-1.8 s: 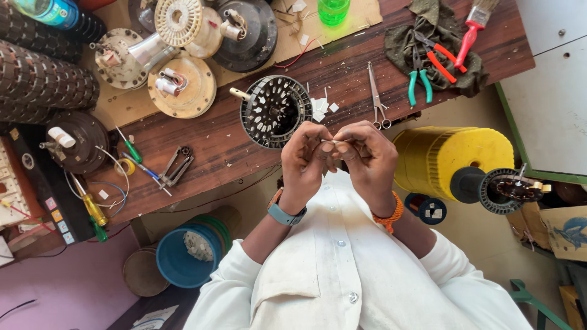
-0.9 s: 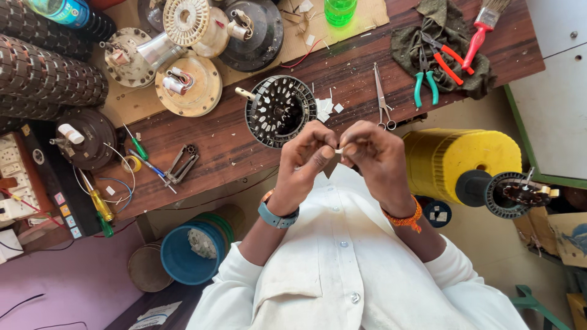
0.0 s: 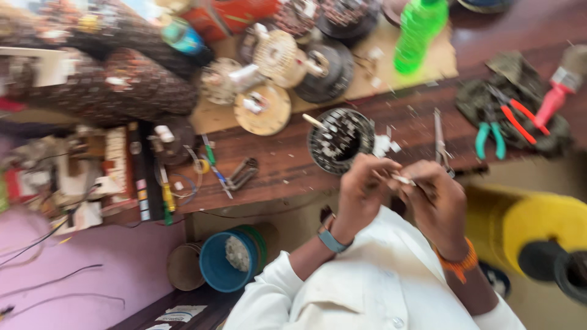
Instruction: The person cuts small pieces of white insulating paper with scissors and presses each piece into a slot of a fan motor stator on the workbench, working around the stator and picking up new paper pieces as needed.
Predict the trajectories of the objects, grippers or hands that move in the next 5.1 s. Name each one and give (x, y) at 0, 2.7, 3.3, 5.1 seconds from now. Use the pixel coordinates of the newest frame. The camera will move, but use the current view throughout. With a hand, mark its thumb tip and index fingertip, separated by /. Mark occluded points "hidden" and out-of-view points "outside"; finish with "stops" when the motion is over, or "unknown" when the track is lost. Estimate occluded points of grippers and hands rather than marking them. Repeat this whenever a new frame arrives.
left hand: (391, 177)/(393, 171) (408, 216)/(408, 215) (401, 215)/(407, 192) (332, 301)/(346, 241)
right hand: (405, 182)/(408, 179) (410, 156)/(404, 151) (415, 187)/(425, 174) (555, 302)/(544, 287)

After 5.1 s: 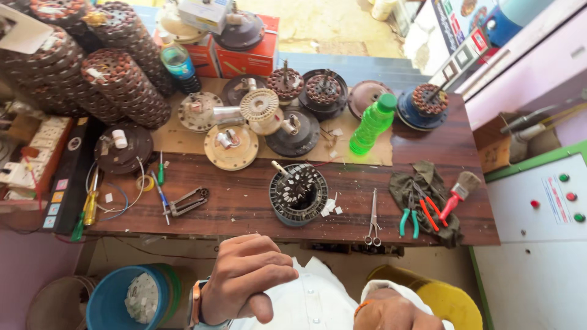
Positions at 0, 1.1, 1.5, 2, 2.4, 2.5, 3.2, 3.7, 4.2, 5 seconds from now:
steel scissors: (373, 220) (373, 220) (373, 220) (374, 220) (373, 221) (368, 219) (294, 246) (294, 246) (294, 242) (296, 240)
small white insulating paper piece: hidden hidden (298, 237) (292, 229) (283, 204) (282, 201) (278, 209) (272, 206) stops
left hand: (273, 318)/(292, 270) (316, 247)/(316, 234) (290, 231)/(297, 230) (288, 227)/(291, 218) (274, 200)/(277, 195) (274, 197)/(277, 192) (272, 202)/(269, 203) (267, 200)/(264, 200) (266, 199)/(262, 201) (269, 197)/(267, 198)
right hand: outside/(433, 328) (319, 243)/(320, 238) (355, 238)/(354, 241) (370, 228)/(381, 222) (356, 229)/(352, 219) (347, 234)/(343, 226) (302, 301)/(281, 274) (299, 291)/(284, 274) (304, 284)/(286, 272) (303, 281)/(290, 272)

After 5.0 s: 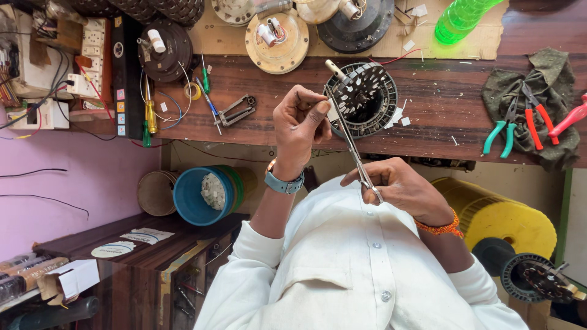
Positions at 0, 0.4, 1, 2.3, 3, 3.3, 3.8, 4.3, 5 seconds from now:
steel scissors: (355, 154) (461, 104) (401, 109) (424, 127) (345, 156) (345, 162) (338, 162) (335, 163) (425, 113)
small white insulating paper piece: (332, 111) (305, 111) (351, 139) hidden (333, 118) (326, 123) (316, 124) (311, 134) (307, 115)
left hand: (325, 103)/(322, 105) (316, 110)/(321, 99) (353, 144)/(345, 138) (375, 147)/(372, 142) (328, 116)/(329, 84) (318, 116)/(327, 105) (309, 119)/(318, 110) (302, 126)/(313, 122) (299, 113)/(305, 108)
right hand: (361, 198)/(347, 187) (415, 152)/(396, 126) (365, 139)/(364, 125) (374, 143)/(382, 132) (362, 216)/(329, 183) (361, 221)/(330, 188) (348, 211)/(329, 187) (353, 218)/(343, 204) (401, 140)/(401, 130)

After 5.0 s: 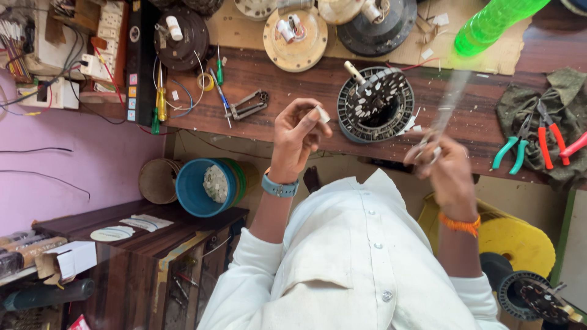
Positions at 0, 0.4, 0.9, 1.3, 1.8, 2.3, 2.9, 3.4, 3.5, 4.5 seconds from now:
steel scissors: (440, 124) (458, 130) (464, 128) stops
small white insulating paper piece: (322, 116) (338, 134) (371, 147) (368, 144) (360, 154) (369, 134) (362, 153) (360, 133) (361, 135) (372, 141)
left hand: (315, 113)/(320, 109) (337, 131)/(327, 111) (367, 150)/(366, 144) (364, 146)/(364, 140) (359, 148)/(357, 144) (366, 136)/(365, 132) (358, 151)/(359, 146) (356, 136)/(355, 136) (355, 137)/(354, 136) (375, 154)/(369, 146)
right hand: (413, 148)/(414, 139) (441, 144)/(454, 138) (374, 152)/(378, 143) (371, 147)/(373, 146) (361, 149)/(364, 149) (371, 138)/(370, 135) (366, 149)/(366, 146) (369, 135)/(371, 127) (372, 135)/(373, 127) (377, 139)/(379, 141)

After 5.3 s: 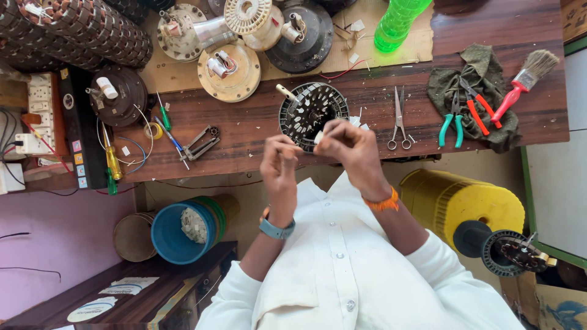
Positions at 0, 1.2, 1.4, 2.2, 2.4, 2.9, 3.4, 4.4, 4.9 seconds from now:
small white insulating paper piece: (319, 138) (348, 131) hidden hidden hidden hidden hidden hidden hidden
small white insulating paper piece: hidden hidden hidden hidden hidden (366, 127) (360, 121) (350, 161) (347, 149)
left hand: (294, 148)/(295, 153) (313, 98)/(301, 85) (311, 98)/(301, 84) (313, 100)/(301, 94) (313, 103)/(301, 98) (305, 106)/(289, 96) (254, 143)/(256, 136) (339, 161)/(342, 163) (342, 150)/(341, 147)
right hand: (322, 141)/(323, 144) (352, 133)/(347, 131) (366, 146)/(361, 144) (369, 144)/(363, 143) (373, 140)/(368, 140) (364, 119)/(366, 110) (352, 110)/(355, 102) (358, 160)/(358, 157) (351, 153)/(353, 149)

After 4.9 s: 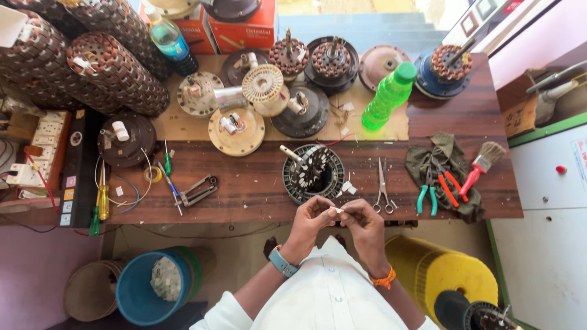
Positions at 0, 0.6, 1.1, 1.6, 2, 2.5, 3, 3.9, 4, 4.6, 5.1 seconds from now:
small white insulating paper piece: (338, 210) (332, 216) (332, 213) (365, 213) (395, 213) (369, 210) (347, 208) (348, 211) (346, 210) (340, 231) (343, 234)
left hand: (334, 210)/(332, 208) (326, 222)/(330, 218) (329, 213)/(330, 209) (333, 208)/(336, 206) (350, 222)/(348, 213) (354, 220)/(355, 209) (351, 215)/(341, 209) (338, 215)/(346, 208) (339, 212)/(343, 208) (338, 235)/(340, 228) (340, 235)/(340, 231)
right hand: (342, 214)/(343, 211) (335, 218)/(337, 217) (334, 218)/(335, 213) (348, 218)/(351, 217) (404, 212)/(403, 211) (355, 212)/(360, 200) (352, 215)/(358, 191) (356, 210)/(345, 200) (351, 214)/(346, 202) (346, 234)/(350, 232) (343, 236)/(350, 233)

